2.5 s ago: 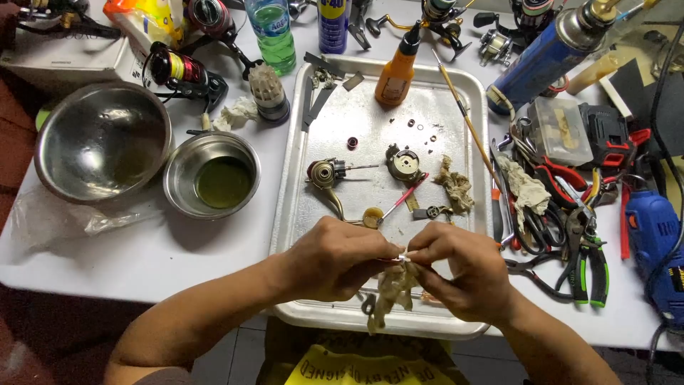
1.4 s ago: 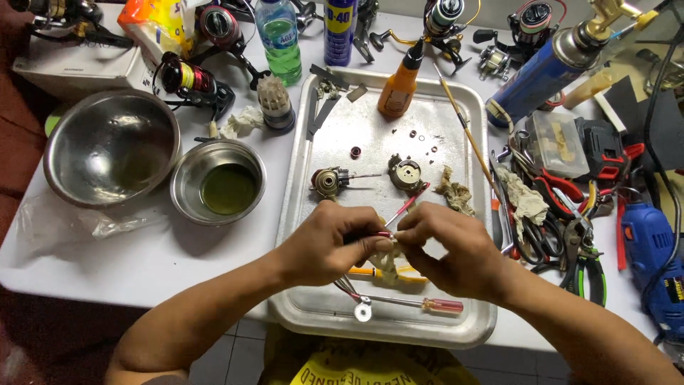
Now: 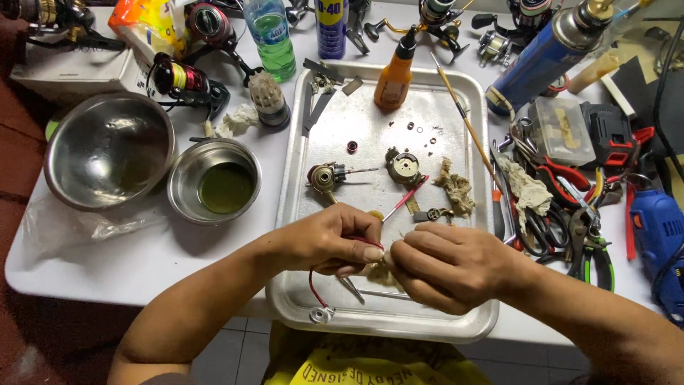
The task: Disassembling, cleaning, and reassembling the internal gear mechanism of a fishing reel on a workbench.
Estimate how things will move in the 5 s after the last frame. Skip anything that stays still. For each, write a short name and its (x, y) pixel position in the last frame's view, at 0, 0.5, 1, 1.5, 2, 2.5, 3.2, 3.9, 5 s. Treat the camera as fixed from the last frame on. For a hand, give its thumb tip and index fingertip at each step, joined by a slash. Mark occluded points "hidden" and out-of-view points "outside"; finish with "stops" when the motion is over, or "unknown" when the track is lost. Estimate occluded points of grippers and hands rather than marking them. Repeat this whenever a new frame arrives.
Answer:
red bail wire with silver ends: (312, 278) (332, 260) (337, 255) (361, 234) (385, 229) (399, 218) (376, 208) (387, 228) (385, 224)
crumpled stained tissue: (382, 272) (423, 266) (440, 247) (442, 237) (442, 237) (442, 237) (436, 241) (403, 226) (395, 215)
left hand: (383, 255)/(376, 262) (376, 223)/(382, 228) (371, 209)/(385, 220) (361, 188)/(384, 176) (361, 186)/(395, 179) (377, 222)/(402, 219) (370, 219)/(384, 218) (384, 235)/(388, 244) (387, 229)/(387, 237)
right hand: (396, 269)/(396, 270) (439, 241)/(438, 234) (428, 236)/(431, 231) (408, 258)/(406, 220) (415, 237)/(406, 213) (417, 230)/(409, 203) (444, 262)/(433, 250) (415, 215)/(406, 206) (403, 222)/(392, 219)

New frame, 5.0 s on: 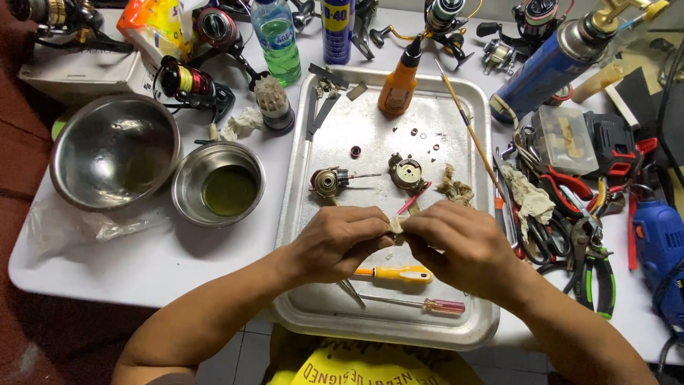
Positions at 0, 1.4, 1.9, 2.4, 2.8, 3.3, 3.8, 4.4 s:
red bail wire with silver ends: (389, 232) (386, 239) (388, 235) (362, 267) (388, 245) (376, 242) (364, 257) (387, 231)
crumpled stained tissue: (400, 225) (417, 241) (395, 231) (397, 235) (411, 265) (393, 224) (391, 226) (405, 247)
left hand: (390, 237)/(391, 244) (384, 235)/(389, 249) (388, 237)/(390, 245) (383, 237)/(385, 258) (385, 248)/(382, 245) stops
right hand: (406, 230)/(396, 227) (404, 237)/(397, 231) (405, 230)/(394, 230) (399, 244)/(393, 244) (400, 244)/(395, 243) (399, 230)/(390, 232) (398, 230)/(392, 234) (402, 231)/(395, 227)

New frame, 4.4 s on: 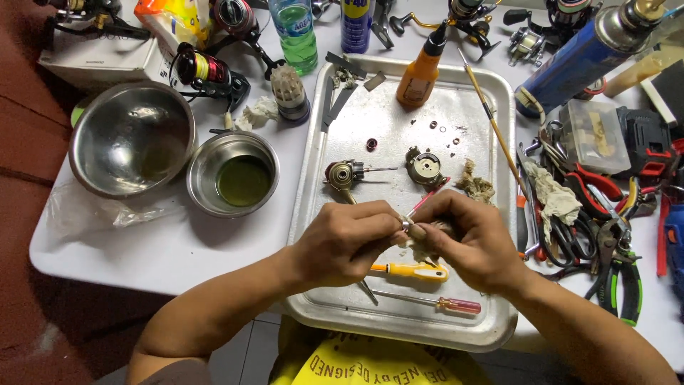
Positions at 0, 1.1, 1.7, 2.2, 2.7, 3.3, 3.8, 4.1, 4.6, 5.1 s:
red bail wire with silver ends: (404, 226) (368, 249) (365, 255) (361, 259) (356, 265) (374, 264) (405, 245) (356, 265) (366, 271) (395, 238)
crumpled stained tissue: (423, 244) (424, 232) (420, 242) (421, 250) (423, 259) (421, 260) (420, 269) (413, 254) (418, 259) (429, 282)
left hand: (403, 231)/(398, 243) (391, 218)/(394, 245) (394, 225)/(405, 247) (394, 231)/(402, 253) (395, 240)/(401, 259) (402, 235)/(401, 256) (399, 244)/(396, 256) (399, 238)/(394, 263) (403, 242)/(397, 263) (403, 255)/(401, 248)
right hand: (419, 227)/(412, 221) (429, 222)/(424, 203) (423, 237)/(413, 230) (419, 231)/(405, 227) (420, 245)/(404, 243) (422, 241)/(416, 241) (414, 245)/(412, 252) (416, 242)/(408, 244) (425, 246)/(412, 244) (418, 245)/(415, 253)

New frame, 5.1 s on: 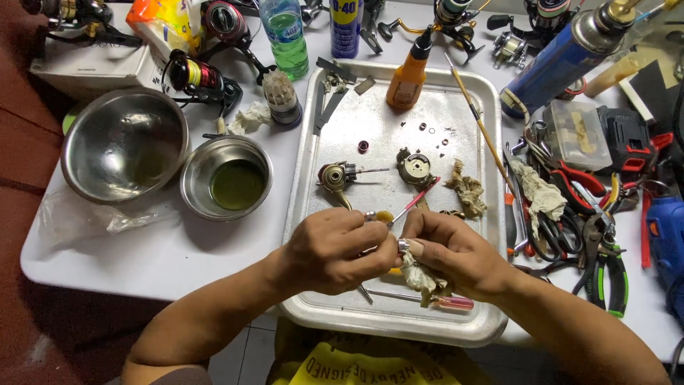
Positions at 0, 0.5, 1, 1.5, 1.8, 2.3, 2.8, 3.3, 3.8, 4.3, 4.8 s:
red bail wire with silver ends: (389, 236) (401, 247) (324, 283) (344, 266) (379, 245) (402, 215) (410, 216) (411, 208) (409, 203) (411, 215) (366, 221)
crumpled stained tissue: (422, 278) (412, 268) (395, 264) (429, 239) (452, 239) (453, 248) stops
left hand: (396, 252)/(394, 245) (385, 253)/(396, 253) (392, 263)/(373, 283) (389, 237)/(381, 262) (375, 209)/(380, 232) (367, 206)/(387, 224) (375, 228)/(396, 234) (391, 254)/(409, 251) (386, 233)/(406, 215) (384, 238)/(402, 223) (359, 193)/(387, 188)
right hand: (411, 243)/(409, 251) (419, 242)/(409, 241) (400, 271)/(401, 269) (423, 248)/(423, 239) (434, 237)/(432, 223) (417, 246)/(422, 239) (430, 233)/(427, 228) (430, 219)/(432, 220) (440, 208)/(443, 214) (438, 209)/(442, 222) (452, 193)/(461, 205)

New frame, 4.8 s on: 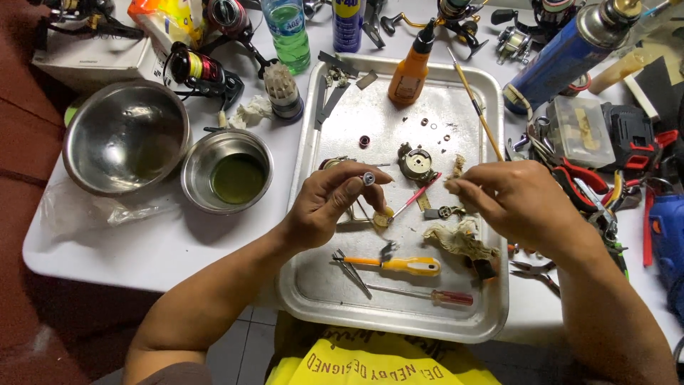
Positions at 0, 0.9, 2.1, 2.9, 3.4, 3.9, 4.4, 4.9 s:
red bail wire with silver ends: (366, 214) (358, 228) (359, 238) (374, 229) (378, 223) (384, 214) (380, 228) (369, 235)
black and orange utility knife: (485, 267) (485, 267) (451, 218) (446, 226) (437, 231) (426, 232) stops
left hand: (359, 185)/(387, 181) (368, 191)/(393, 193) (382, 206)/(403, 205) (381, 215)/(399, 198) (380, 216)/(392, 198) (386, 218)/(391, 195) (386, 221)/(395, 199) (385, 217)/(395, 201)
right hand: (452, 187)/(461, 200) (438, 255)/(430, 234) (439, 229)/(424, 201) (423, 239)/(419, 215) (417, 240)/(408, 216) (404, 240)/(403, 215) (406, 242)/(411, 221) (403, 237)/(408, 216)

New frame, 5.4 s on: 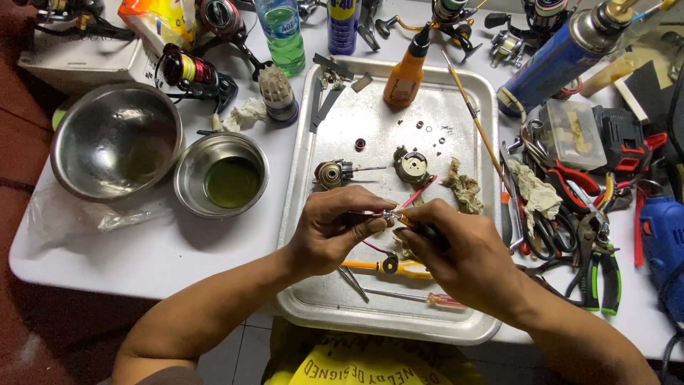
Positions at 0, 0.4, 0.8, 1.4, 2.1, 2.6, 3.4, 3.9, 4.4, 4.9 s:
red bail wire with silver ends: (366, 240) (357, 247) (346, 256) (351, 247) (378, 231) (370, 239) (341, 250) (335, 263) (331, 269) (357, 256)
black and orange utility knife: (426, 231) (428, 223) (423, 224) (424, 220) (417, 233) (415, 230) (429, 220) (438, 214) (430, 231) (433, 217)
left hand: (383, 222)/(392, 205) (385, 212)/(393, 205) (385, 223)/(389, 226) (386, 217)/(395, 213) (383, 220)/(394, 211) (384, 218)/(394, 207) (377, 217)/(388, 220) (382, 233)/(392, 238) (389, 251)/(393, 257) (382, 221)/(394, 216)
right hand: (407, 236)/(403, 219) (413, 226)/(406, 213) (413, 224)/(410, 221) (414, 229)/(411, 219) (401, 237)/(396, 235) (396, 235)/(395, 223) (419, 229)/(416, 212) (431, 227)/(413, 217) (425, 244)/(408, 238) (419, 220)/(404, 209)

